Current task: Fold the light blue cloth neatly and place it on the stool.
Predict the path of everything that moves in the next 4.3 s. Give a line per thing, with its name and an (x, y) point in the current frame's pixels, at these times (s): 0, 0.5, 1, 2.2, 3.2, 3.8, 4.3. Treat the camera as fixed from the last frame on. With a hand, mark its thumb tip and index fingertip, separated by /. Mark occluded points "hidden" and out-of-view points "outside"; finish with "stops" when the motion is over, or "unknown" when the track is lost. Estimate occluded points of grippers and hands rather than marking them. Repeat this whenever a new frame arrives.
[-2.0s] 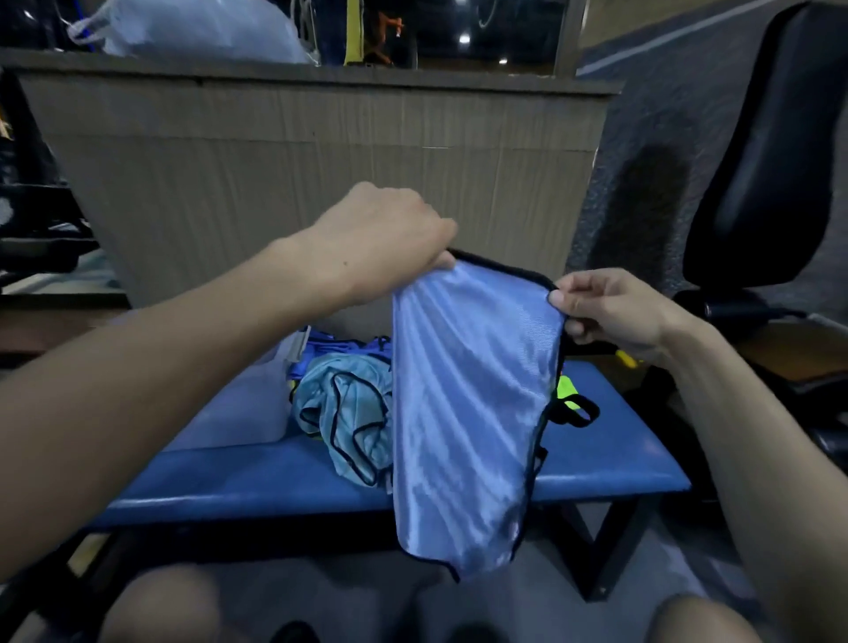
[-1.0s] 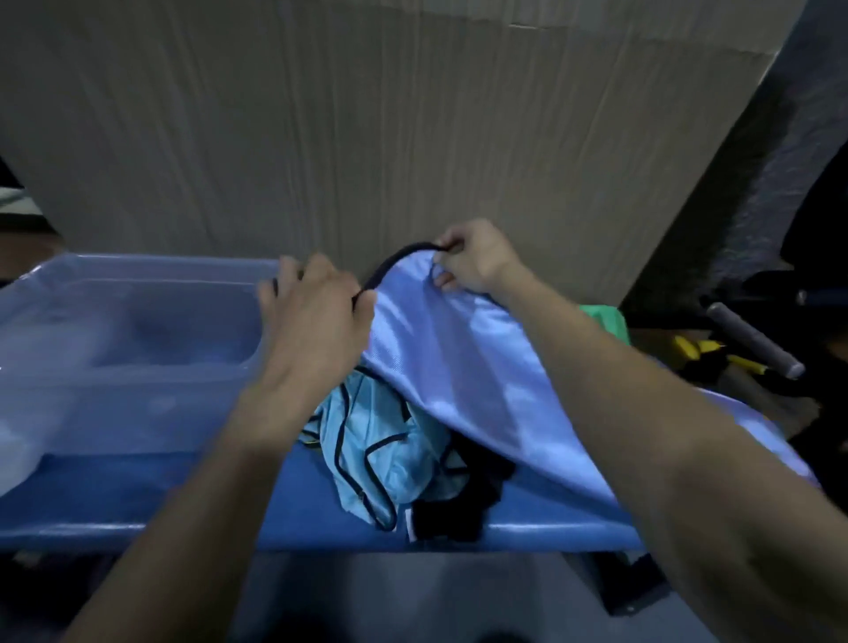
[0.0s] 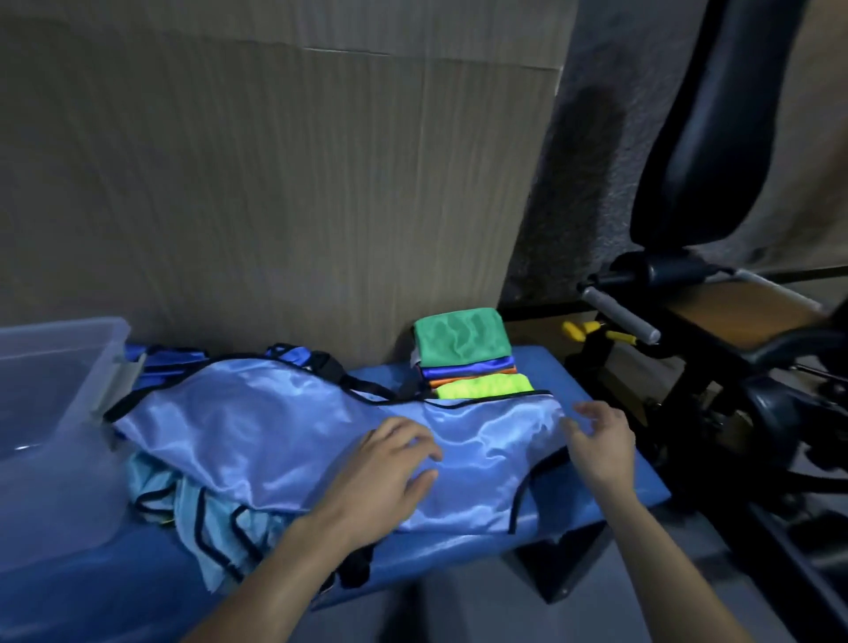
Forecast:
left hand: (431, 468)/(438, 460) (475, 491)/(477, 483) (469, 471)/(468, 467) (465, 386)/(464, 372) (522, 415)/(530, 409) (558, 402)/(566, 398) (560, 402)/(568, 389)
right hand: (563, 422)/(569, 414) (554, 405)/(558, 421) (538, 406)/(552, 412) (556, 397)/(563, 389) (543, 411)/(541, 406) (571, 424)/(571, 435) (583, 416)/(602, 432)

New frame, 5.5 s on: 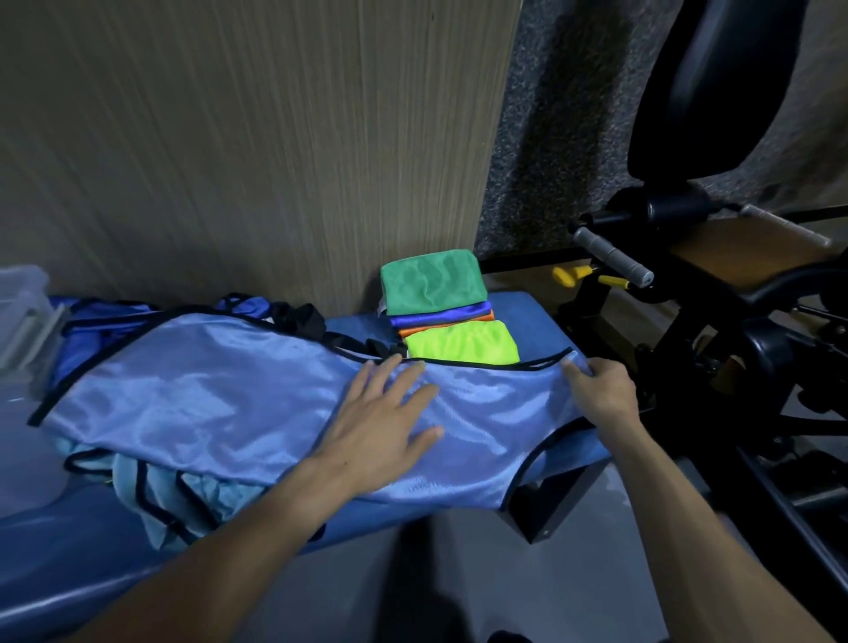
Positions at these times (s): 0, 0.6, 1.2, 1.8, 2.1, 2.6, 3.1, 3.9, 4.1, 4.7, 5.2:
light blue satin cloth with black trim: (305, 411) (318, 411) (327, 429) (226, 415) (223, 418) (257, 400) (273, 408) (276, 404) (266, 399) (240, 401) (230, 405)
left hand: (437, 429)/(433, 392) (408, 429)/(396, 395) (364, 381)/(363, 351) (127, 280)/(178, 308) (158, 294)/(177, 320) (147, 309)/(145, 290) (238, 357)/(259, 334) (279, 417)/(284, 370) (263, 406)/(267, 365) (214, 402)/(196, 432) (233, 448)/(200, 483)
right hand: (567, 357)/(582, 387) (581, 326)/(587, 359) (501, 283)/(512, 314) (199, 304)/(199, 324) (170, 317)/(154, 327) (335, 366)/(339, 361) (343, 362)/(345, 346) (336, 332)/(352, 329) (354, 355)/(376, 369) (327, 406)/(357, 433) (328, 427)/(354, 445)

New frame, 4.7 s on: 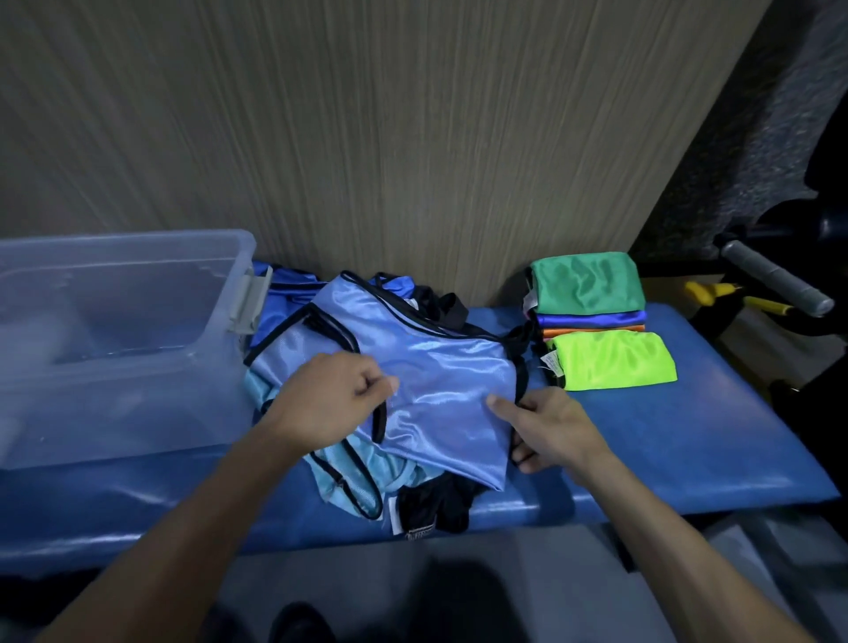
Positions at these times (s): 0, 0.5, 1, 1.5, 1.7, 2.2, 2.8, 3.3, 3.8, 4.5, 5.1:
light blue satin cloth with black trim: (411, 378) (402, 381) (402, 381) (406, 382) (405, 384) (399, 384) (397, 391) (389, 386) (419, 393) (433, 394) (426, 391)
left hand: (396, 376)/(376, 401) (408, 422)/(374, 449) (410, 422)/(400, 430) (411, 425)/(401, 432) (413, 422)/(404, 436) (399, 424)/(387, 441) (395, 440)/(377, 452) (377, 420)/(375, 434) (437, 351)/(433, 341) (434, 373)/(422, 334) (474, 398)/(460, 342)
right hand: (487, 396)/(511, 428) (488, 416)/(512, 439) (490, 417)/(511, 439) (497, 420)/(511, 442) (493, 419)/(503, 441) (477, 378)/(492, 368) (341, 306)/(331, 293) (326, 305)/(309, 280) (502, 391)/(524, 423) (513, 389)/(540, 406) (500, 388)/(494, 375)

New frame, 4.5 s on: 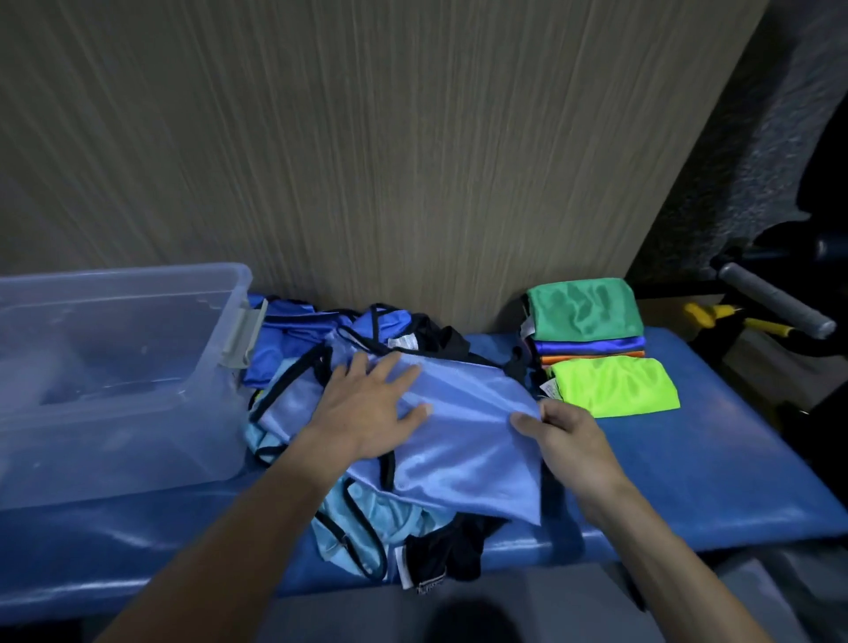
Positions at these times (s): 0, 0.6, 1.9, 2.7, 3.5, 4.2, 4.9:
light blue satin cloth with black trim: (431, 427) (423, 423) (353, 387) (358, 394) (350, 382) (481, 418) (449, 416)
left hand: (431, 405)/(419, 364) (473, 431)/(457, 371) (294, 364)/(326, 329) (313, 368)/(328, 341) (339, 453)/(344, 419) (420, 292)/(387, 338) (410, 362)/(392, 327)
right hand: (512, 420)/(540, 438) (499, 419)/(492, 406) (326, 471)/(341, 448) (378, 495)/(368, 470) (371, 439)/(364, 425) (550, 287)/(538, 322) (492, 441)/(492, 403)

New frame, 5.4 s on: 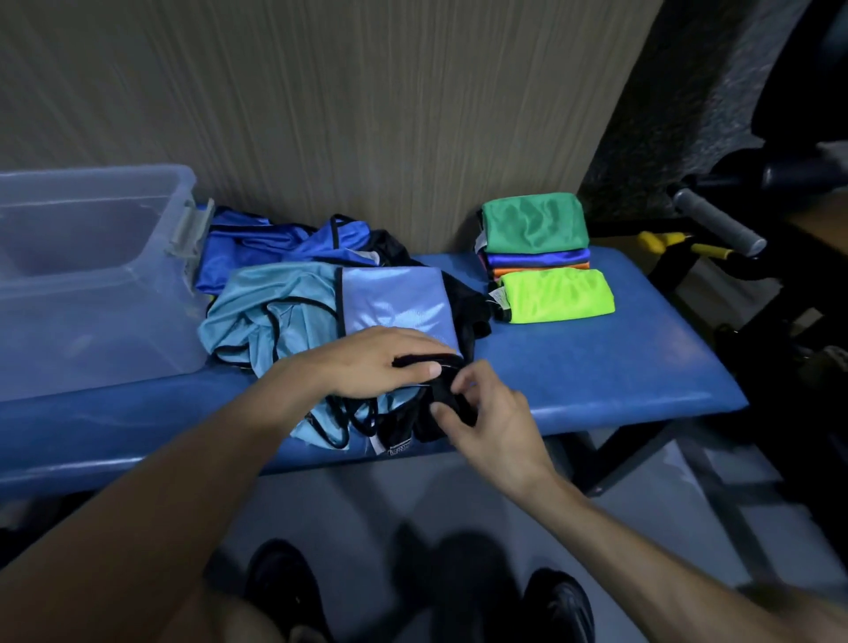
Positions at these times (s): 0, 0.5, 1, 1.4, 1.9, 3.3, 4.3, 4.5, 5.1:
left hand: (439, 365)/(455, 353) (431, 371)/(452, 359) (434, 397)/(449, 362) (432, 394)/(454, 356) (426, 385)/(441, 380) (359, 356)/(377, 357) (356, 409)/(363, 405) (372, 446)/(362, 407) (353, 414)/(358, 405)
right hand: (434, 406)/(458, 394) (463, 407)/(465, 397) (454, 445)/(443, 411) (455, 424)/(447, 402) (435, 369)/(443, 365) (430, 368)/(411, 354) (380, 398)/(393, 358) (374, 402)/(388, 352) (362, 415)/(374, 347)

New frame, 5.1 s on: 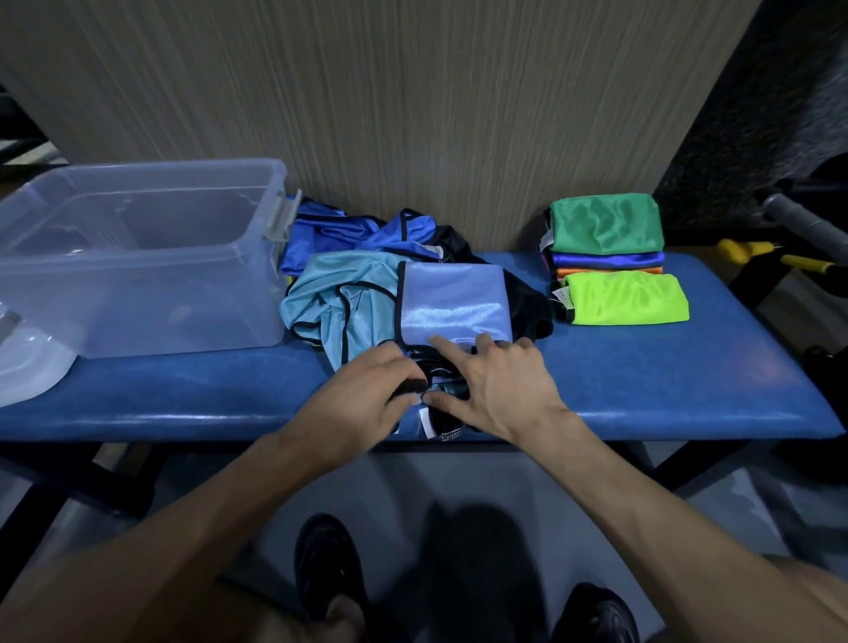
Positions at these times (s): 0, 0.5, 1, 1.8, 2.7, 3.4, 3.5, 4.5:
light blue satin cloth with black trim: (454, 316) (455, 313) (455, 316) (478, 340) (477, 340) (468, 340) (467, 339) (497, 347)
left hand: (415, 395)/(420, 387) (431, 332)/(428, 337) (431, 341)/(423, 341) (448, 353)/(440, 361) (447, 302)/(414, 336) (409, 304)/(417, 316) (410, 303)/(421, 310) (498, 322)/(492, 326)
right hand: (422, 397)/(436, 335) (442, 387)/(450, 335) (500, 381)/(481, 347) (520, 352)/(518, 360) (514, 303)/(522, 321) stops

